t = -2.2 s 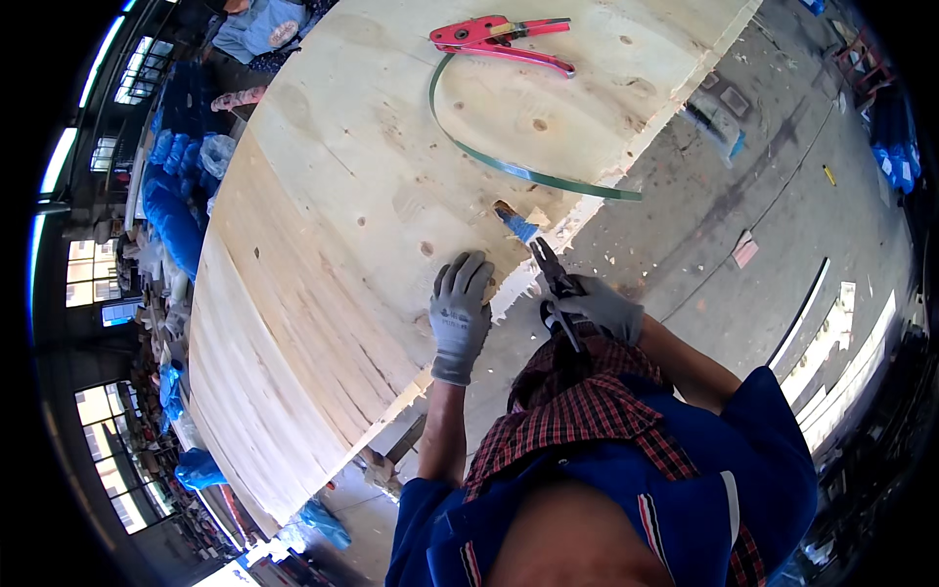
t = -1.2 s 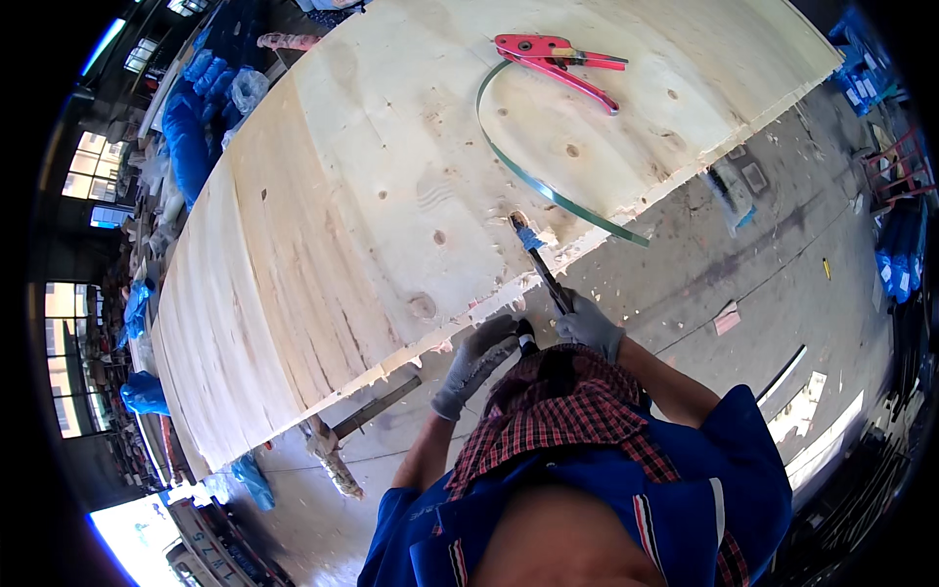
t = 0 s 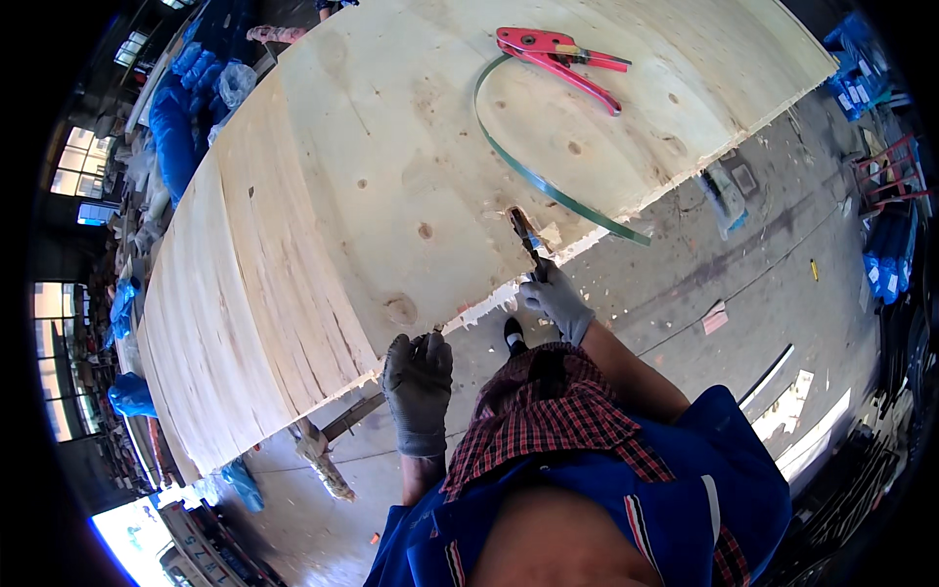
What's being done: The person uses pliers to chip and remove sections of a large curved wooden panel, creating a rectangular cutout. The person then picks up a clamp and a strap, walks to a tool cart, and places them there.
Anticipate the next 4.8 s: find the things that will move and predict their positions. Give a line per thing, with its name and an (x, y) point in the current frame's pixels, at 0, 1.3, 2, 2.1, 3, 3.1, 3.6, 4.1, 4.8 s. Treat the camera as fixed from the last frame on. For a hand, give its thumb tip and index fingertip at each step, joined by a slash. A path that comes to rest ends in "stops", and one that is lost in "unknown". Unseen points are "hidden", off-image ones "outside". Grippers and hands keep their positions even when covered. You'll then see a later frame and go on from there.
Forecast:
dark metal pliers: (530, 247) (543, 307) (608, 350) (619, 360) (560, 297) (559, 295) (559, 286) (541, 263) (550, 294)
left hand: (395, 345)/(409, 342) (395, 330)/(426, 326) (521, 278)/(502, 266) (543, 272)/(525, 253) (506, 291)/(511, 288) (505, 288)/(510, 284) (490, 291)/(502, 285) stops
right hand: (522, 284)/(529, 282) (546, 336)/(537, 328) (604, 371)/(606, 370) (614, 381)/(616, 380) (560, 314)/(563, 311) (561, 315)/(563, 311) (568, 309)/(570, 300) (548, 284)/(556, 279) (551, 312)/(558, 305)

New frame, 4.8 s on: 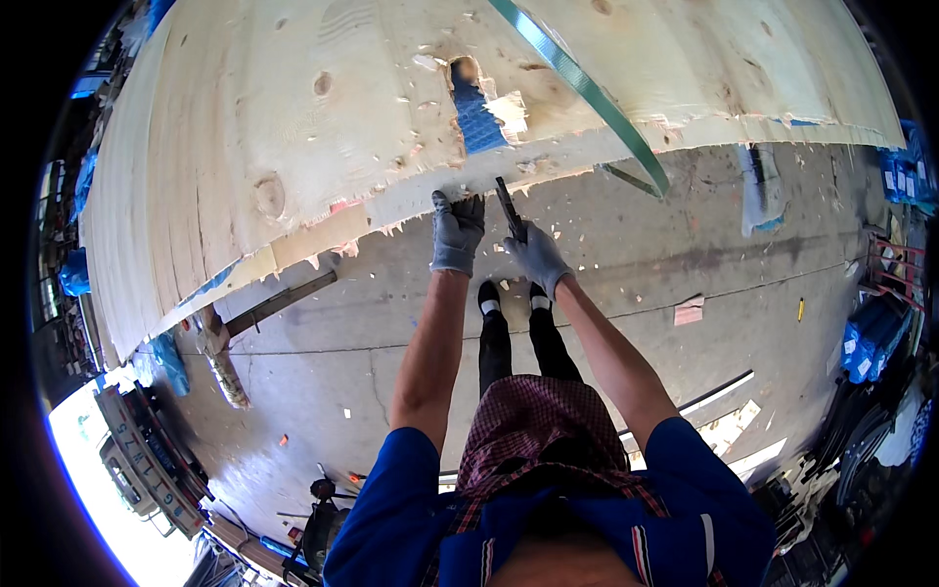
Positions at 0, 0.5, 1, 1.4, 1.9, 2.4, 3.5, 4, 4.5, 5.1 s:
dark metal pliers: (512, 216) (514, 207) (511, 239) (520, 228) (522, 231) (514, 226) (510, 214) (501, 219) (519, 228) (516, 216)
right hand: (506, 240)/(518, 234) (511, 227)/(517, 224) (505, 250)/(501, 252) (517, 257)/(525, 249) (512, 254)/(517, 255) (507, 242)/(515, 230) (503, 233)/(510, 235) (496, 235)/(491, 248) (513, 249)/(516, 254) (510, 236)/(517, 234)

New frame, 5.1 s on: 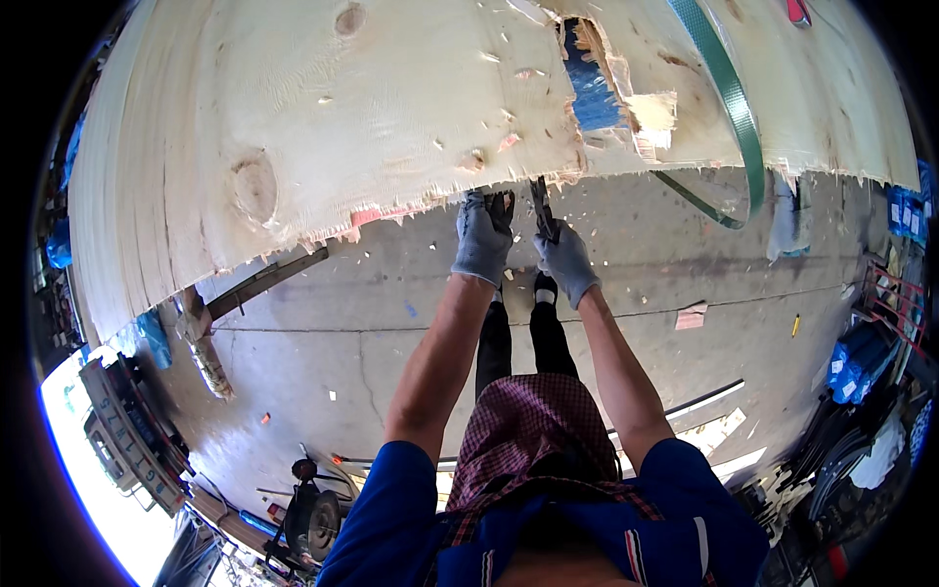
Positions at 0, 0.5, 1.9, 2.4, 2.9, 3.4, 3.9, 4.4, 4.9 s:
dark metal pliers: (543, 213) (534, 206) (552, 264) (550, 246) (544, 231) (550, 238) (543, 214) (542, 237) (542, 263)
left hand: (467, 183)/(481, 181) (482, 185)/(490, 182) (470, 185)/(484, 179) (472, 185)/(483, 180) (478, 189)/(483, 183) (478, 189)/(487, 183) (495, 201)/(496, 194) (487, 202)/(488, 194) (491, 197)/(496, 187)
right hand: (536, 235)/(542, 234) (527, 214)/(524, 205) (545, 300)/(545, 297) (545, 283)/(542, 270) (528, 260)/(530, 238) (538, 287)/(541, 265) (529, 228)/(535, 216) (529, 211)/(536, 206) (548, 308)/(527, 298)

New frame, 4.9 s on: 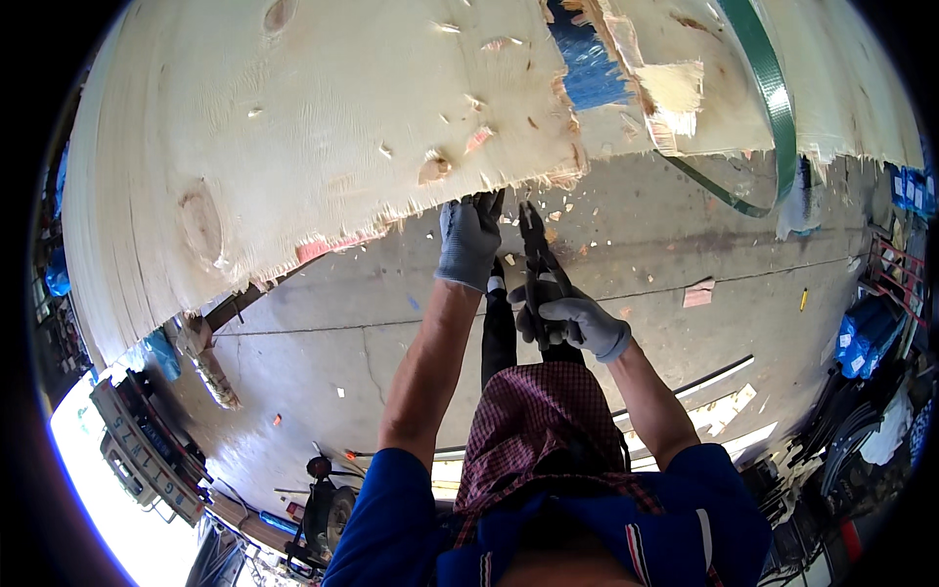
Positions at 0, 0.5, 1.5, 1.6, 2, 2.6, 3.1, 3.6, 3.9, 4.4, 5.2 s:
dark metal pliers: (538, 257) (541, 199) (523, 282) (526, 247) (523, 167) (527, 164) (518, 157) (526, 165) (519, 158) (540, 229) (522, 163)
left hand: (480, 188)/(484, 176) (469, 180)/(475, 170) (446, 175)/(463, 169) (446, 174)/(463, 168) (451, 173)/(468, 168) (454, 173)/(469, 167) (449, 176)/(464, 172) (447, 169)/(465, 165) (449, 165)/(468, 165) stops
right hand: (547, 306)/(525, 295) (530, 227)/(542, 200) (521, 312)/(521, 303) (526, 289)/(530, 270) (526, 212)/(533, 188) (521, 210)/(520, 197) (524, 183)/(532, 174) (527, 199)/(535, 190) (523, 184)/(528, 176) (547, 263)/(537, 270) (512, 208)/(522, 196)

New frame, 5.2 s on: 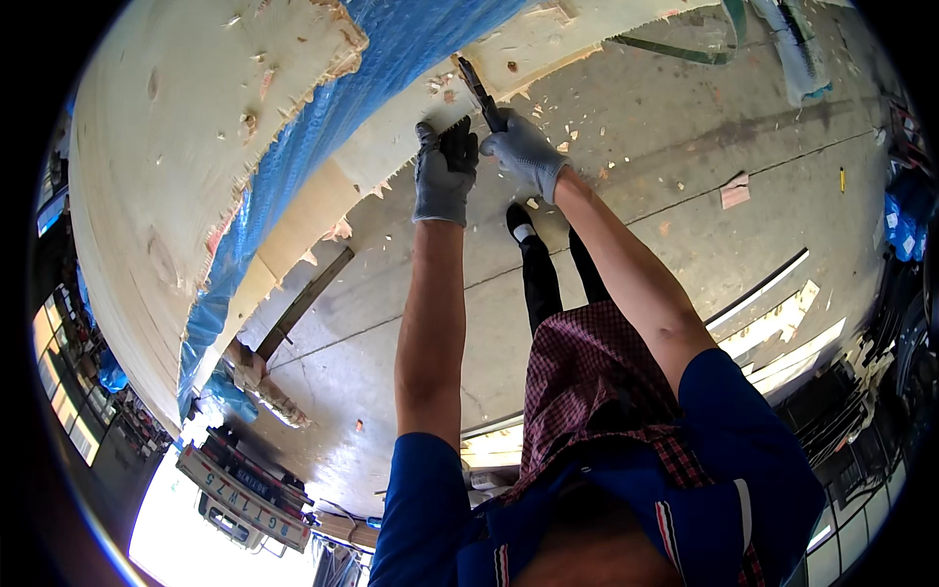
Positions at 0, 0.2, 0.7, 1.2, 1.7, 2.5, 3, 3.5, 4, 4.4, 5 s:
dark metal pliers: (483, 100) (490, 102) (494, 95) (490, 98) (500, 95) (485, 95) (497, 87) (486, 101) (591, 191) (534, 131) (517, 125)
left hand: (418, 127)/(441, 118) (421, 128)/(442, 118) (423, 127)/(443, 117) (423, 129)/(444, 120) (425, 125)/(445, 117) (417, 127)/(437, 119) (425, 122)/(443, 113) (429, 119)/(450, 110) (440, 123)/(465, 126) (471, 155)/(460, 134) (454, 114)/(459, 100)
right hand: (489, 146)/(497, 132) (495, 148)/(504, 134) (495, 141)/(498, 128) (486, 141)/(490, 131) (499, 116)/(507, 108) (479, 134)/(494, 138) (499, 124)/(508, 113) (518, 131)/(505, 144) (588, 224)/(589, 222) (541, 165)/(535, 157) (527, 162)/(518, 139)

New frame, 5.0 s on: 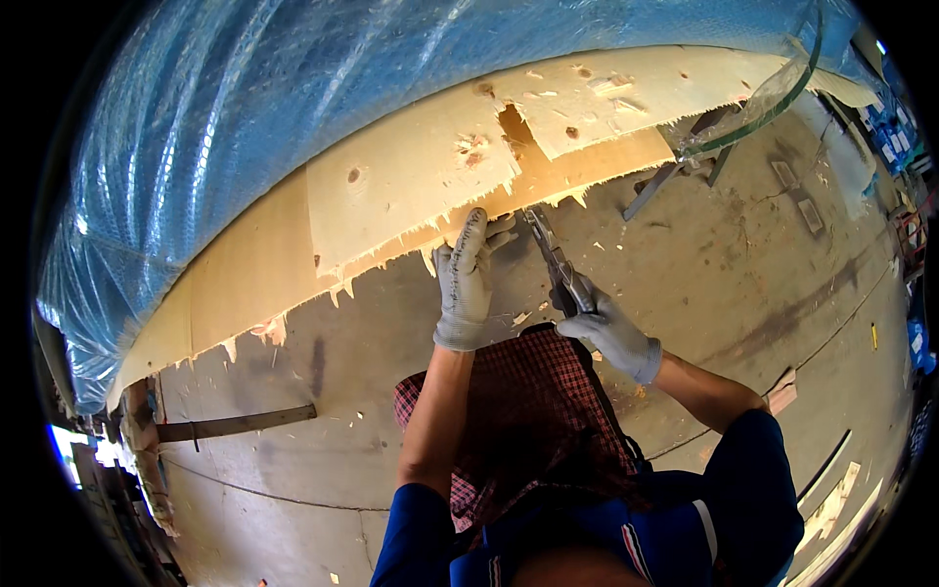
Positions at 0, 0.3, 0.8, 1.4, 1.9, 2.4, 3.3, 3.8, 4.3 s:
dark metal pliers: (559, 267) (565, 246) (561, 224) (574, 284) (562, 258) (566, 250) (526, 243) (543, 290) (534, 224)
right hand: (564, 325)/(556, 289) (563, 301)/(569, 283) (563, 257)/(562, 247) (585, 334)/(555, 331) (561, 312)/(557, 275) (574, 313)/(567, 279) (509, 263)/(502, 247) (555, 345)/(534, 318) (528, 276)/(531, 258)

